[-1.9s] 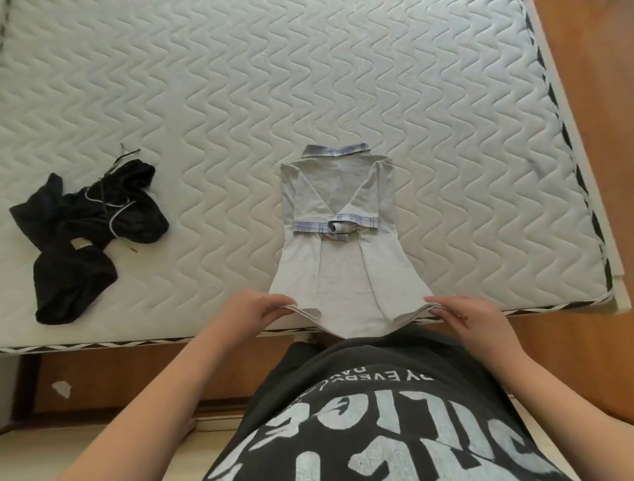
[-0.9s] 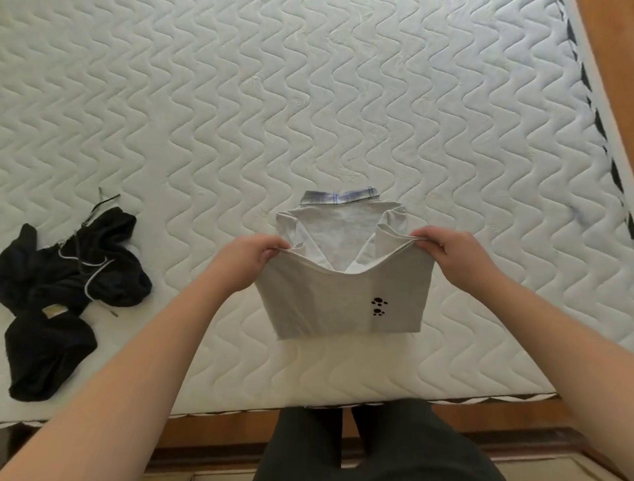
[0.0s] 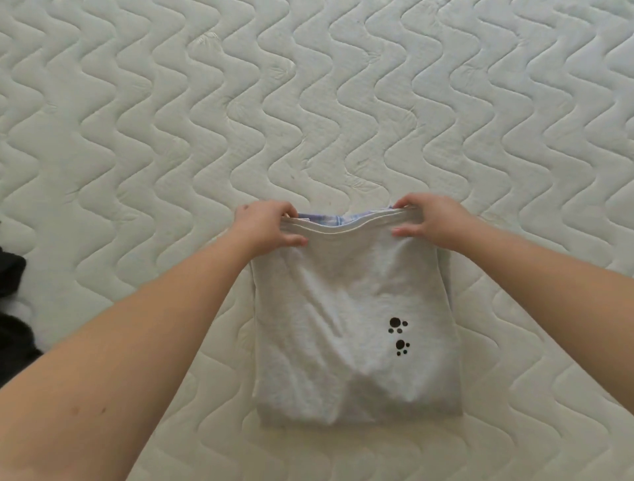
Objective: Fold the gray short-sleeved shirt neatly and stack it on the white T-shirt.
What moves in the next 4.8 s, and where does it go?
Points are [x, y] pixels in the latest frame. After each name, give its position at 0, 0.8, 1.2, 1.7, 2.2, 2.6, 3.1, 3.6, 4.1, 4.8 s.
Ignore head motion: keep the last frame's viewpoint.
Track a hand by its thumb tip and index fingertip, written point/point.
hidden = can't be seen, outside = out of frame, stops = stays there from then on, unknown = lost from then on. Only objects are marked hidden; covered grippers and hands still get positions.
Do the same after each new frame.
gray short-sleeved shirt with plaid collar: [355, 317] [352, 317] [353, 317] [360, 222] [341, 293] [338, 285] [338, 289] [338, 282] stops
left hand: [305, 235]/[294, 219] [300, 243]/[293, 224] [281, 241]/[276, 235] [226, 296]/[243, 275] [309, 425]/[307, 379] [309, 373]/[315, 356] [321, 377]/[330, 358] [324, 389]/[333, 361] [320, 385]/[325, 366] [329, 362]/[331, 355]
right hand: [393, 232]/[396, 212] [391, 233]/[399, 214] [429, 227]/[431, 218] [514, 267]/[479, 251] [426, 416]/[402, 379] [382, 366]/[390, 346] [391, 356]/[407, 389] [366, 374]/[355, 355] [367, 381]/[362, 359] [359, 351]/[354, 341]

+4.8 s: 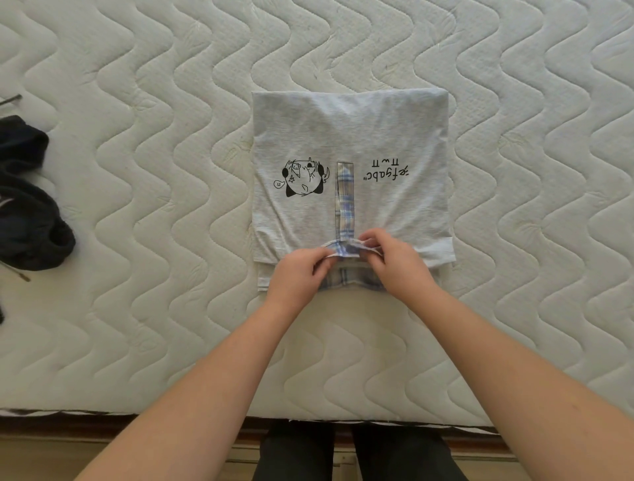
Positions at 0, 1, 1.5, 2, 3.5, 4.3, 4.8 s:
gray short-sleeved shirt with plaid collar: [352, 183] [349, 185] [350, 185] [349, 188] [351, 193] [463, 234] [496, 227]
left hand: [332, 258]/[334, 253] [312, 282]/[289, 285] [293, 278]/[282, 264] [314, 276]/[315, 244] [287, 255]/[275, 263] [512, 315]/[499, 319] [569, 289]/[553, 296]
right hand: [362, 251]/[358, 243] [383, 288]/[402, 299] [405, 291]/[410, 295] [414, 269]/[408, 282] [436, 253]/[438, 260] [599, 222]/[608, 213] [583, 303]/[581, 308]

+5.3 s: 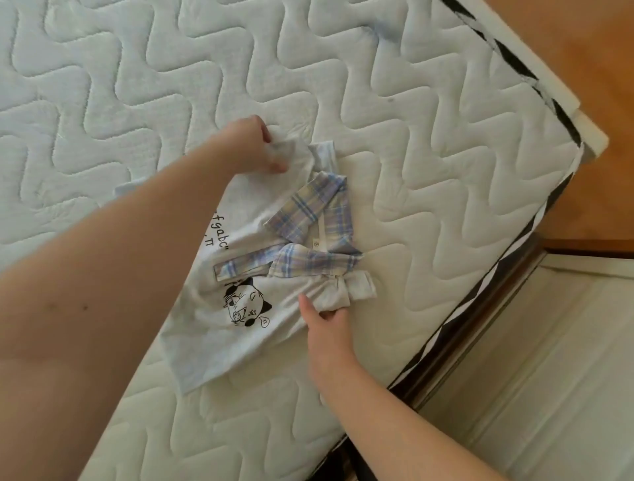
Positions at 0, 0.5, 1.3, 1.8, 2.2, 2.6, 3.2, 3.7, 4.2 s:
gray short-sleeved shirt with plaid collar: [253, 258] [261, 268] hidden hidden hidden hidden hidden hidden hidden
left hand: [287, 170]/[266, 146] [269, 192]/[258, 183] unknown
right hand: [298, 293]/[311, 297] [325, 295]/[320, 305] unknown

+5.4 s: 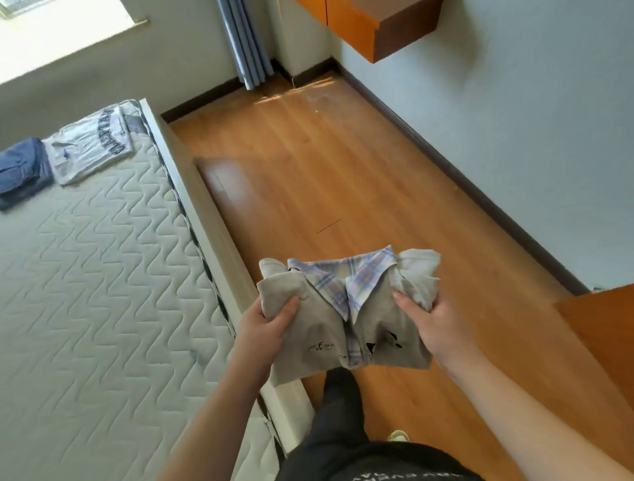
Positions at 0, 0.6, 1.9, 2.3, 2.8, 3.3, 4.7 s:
gray short-sleeved shirt with plaid collar: [347, 315] [271, 136] [155, 13] [134, 3] [99, 2] [78, 41] [74, 110]
left hand: [299, 297]/[297, 292] [230, 126]/[233, 132] [119, 16]/[127, 31] [105, 11]/[106, 18] [82, 19]/[78, 21] [72, 60]/[67, 64] [61, 137]/[63, 141]
right hand: [392, 291]/[394, 286] [305, 105]/[312, 112] outside outside outside [74, 25]/[73, 27] [56, 102]/[62, 103]

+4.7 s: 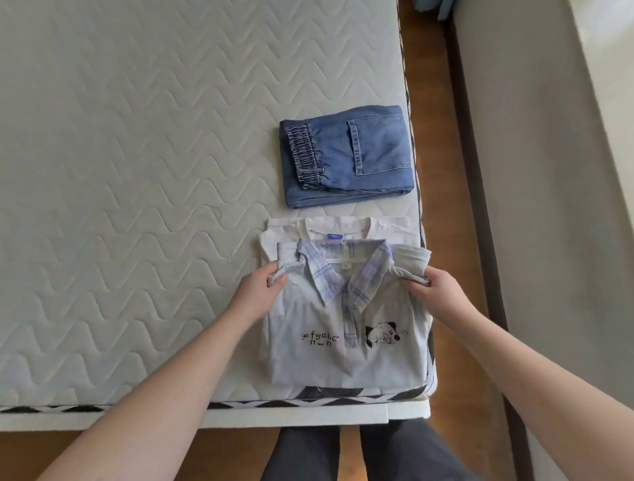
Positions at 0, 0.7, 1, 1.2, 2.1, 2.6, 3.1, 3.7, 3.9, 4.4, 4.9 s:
gray short-sleeved shirt with plaid collar: [349, 315] [340, 286] stops
left hand: [285, 276]/[287, 271] [284, 232]/[282, 224] [284, 228]/[268, 224] [285, 268]/[275, 269] [272, 342]/[262, 330] [328, 303]/[314, 280] [303, 259]/[285, 239] [309, 261]/[291, 237] [323, 312]/[310, 286] [296, 379]/[290, 345] [250, 454]/[250, 414]
right hand: [400, 280]/[410, 284] [392, 227]/[386, 222] [389, 224]/[405, 223] [391, 265]/[405, 276] [399, 347]/[416, 343] [342, 298]/[348, 276] [373, 253]/[386, 230] [372, 252]/[387, 232] [362, 303]/[370, 278] [384, 380]/[393, 348] [342, 451]/[347, 404]

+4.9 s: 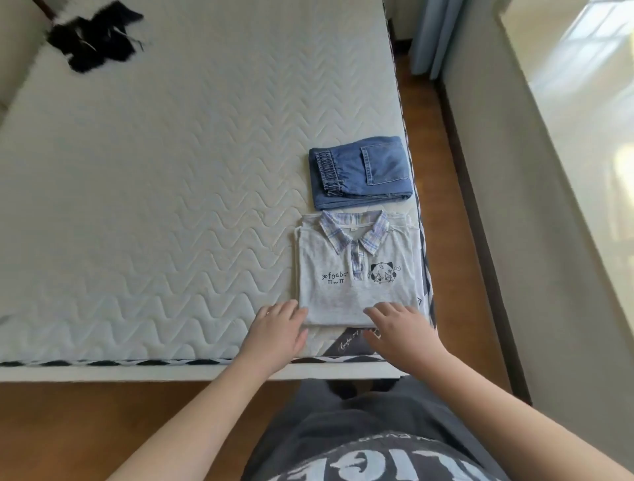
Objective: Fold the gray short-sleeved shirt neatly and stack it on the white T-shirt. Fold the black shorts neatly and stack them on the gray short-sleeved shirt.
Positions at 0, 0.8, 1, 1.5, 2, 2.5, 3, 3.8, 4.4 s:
left hand: [298, 343]/[298, 319] outside/[299, 428] outside outside outside outside outside outside outside
right hand: [362, 329]/[365, 308] [387, 455]/[388, 418] outside outside outside outside outside outside outside

